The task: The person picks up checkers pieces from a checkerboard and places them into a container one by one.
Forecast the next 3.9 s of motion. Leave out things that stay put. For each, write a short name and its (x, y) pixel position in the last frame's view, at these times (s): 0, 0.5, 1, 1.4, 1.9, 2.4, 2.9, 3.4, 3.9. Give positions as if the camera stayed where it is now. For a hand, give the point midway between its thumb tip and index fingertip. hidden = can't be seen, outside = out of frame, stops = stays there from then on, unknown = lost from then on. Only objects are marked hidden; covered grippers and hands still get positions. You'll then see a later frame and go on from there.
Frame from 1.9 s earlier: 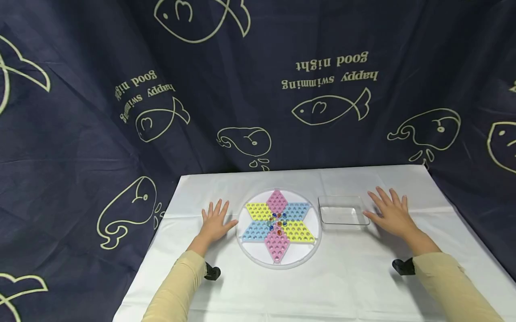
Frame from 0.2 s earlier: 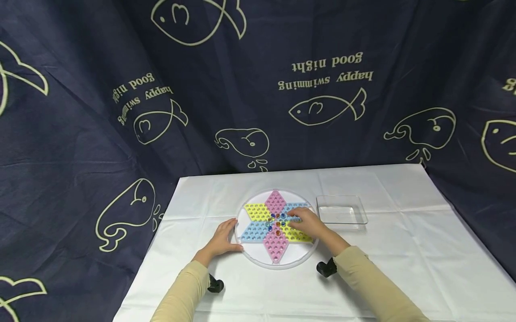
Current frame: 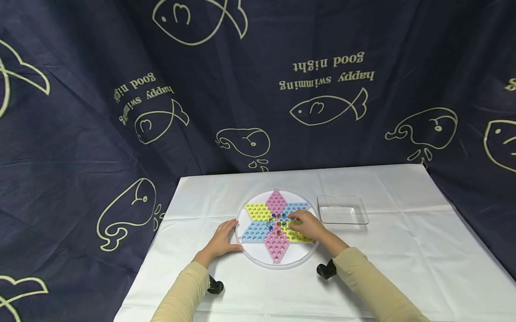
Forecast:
blue marble: (284, 224) (284, 224) (284, 222) (284, 222) (284, 223) (285, 223) (285, 223) (285, 222) (288, 215)

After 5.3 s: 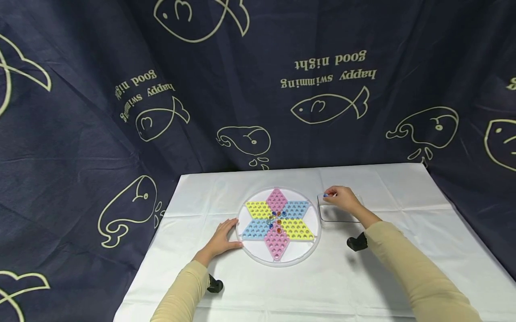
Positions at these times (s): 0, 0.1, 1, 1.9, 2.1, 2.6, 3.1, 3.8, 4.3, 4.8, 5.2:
blue marble: (325, 195) (328, 195) (342, 200) (344, 224) stops
right hand: (330, 197) (332, 197) (347, 201) (349, 202) (345, 199) (322, 198) (299, 210) (289, 226) (285, 230) stops

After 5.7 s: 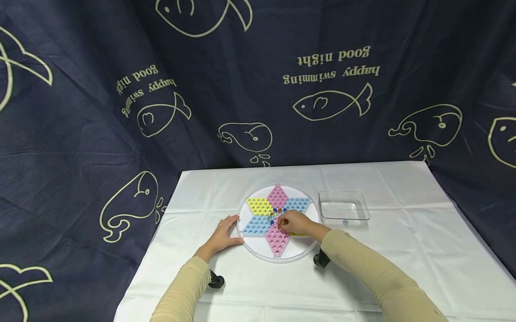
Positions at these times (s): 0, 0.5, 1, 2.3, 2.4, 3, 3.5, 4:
red marble: (280, 226) (282, 223) (291, 216) (326, 198) (329, 199) (335, 205) (331, 214) hidden
right hand: (284, 230) (287, 227) (296, 221) (332, 201) (333, 201) (341, 207) (339, 206) (322, 201)

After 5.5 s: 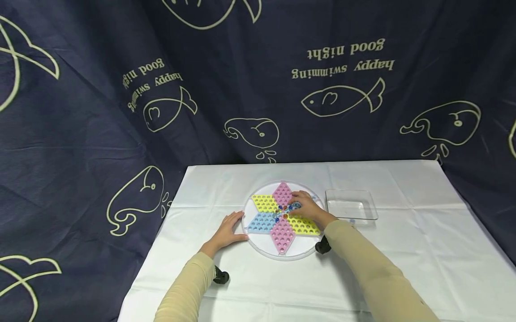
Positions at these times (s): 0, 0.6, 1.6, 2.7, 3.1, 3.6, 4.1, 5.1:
blue marble: (290, 208) (290, 208) (294, 206) (328, 197) (336, 200) (347, 202) (348, 218) (348, 218)
right hand: (293, 210) (295, 209) (298, 207) (329, 199) (339, 200) (348, 203) (350, 204) (330, 200)

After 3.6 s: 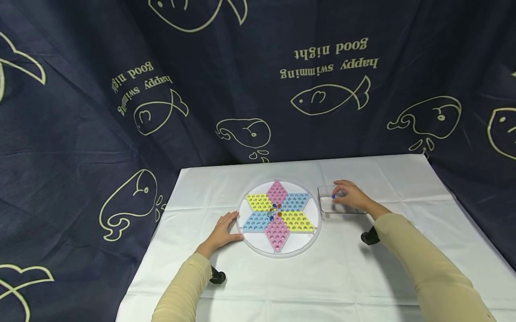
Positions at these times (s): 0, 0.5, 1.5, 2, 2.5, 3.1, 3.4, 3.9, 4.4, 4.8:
blue marble: (333, 196) (335, 212) stops
right hand: (339, 199) (341, 199) (322, 197) (307, 199) (295, 206) (286, 212) stops

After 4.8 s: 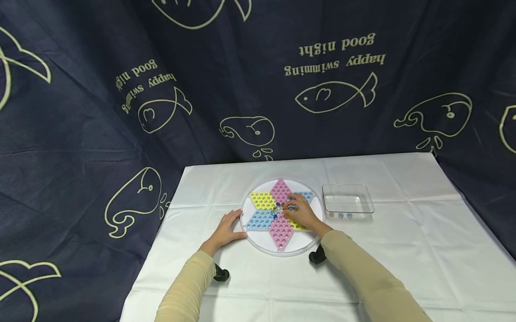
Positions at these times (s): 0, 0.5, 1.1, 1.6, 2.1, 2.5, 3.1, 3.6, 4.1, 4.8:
red marble: (284, 209) (284, 204) (297, 197) (316, 191) (332, 190) (339, 192) (338, 210) stops
right hand: (288, 212) (289, 206) (301, 198) (319, 191) (336, 191) (344, 193) (347, 194) (336, 193) (315, 194) (294, 204)

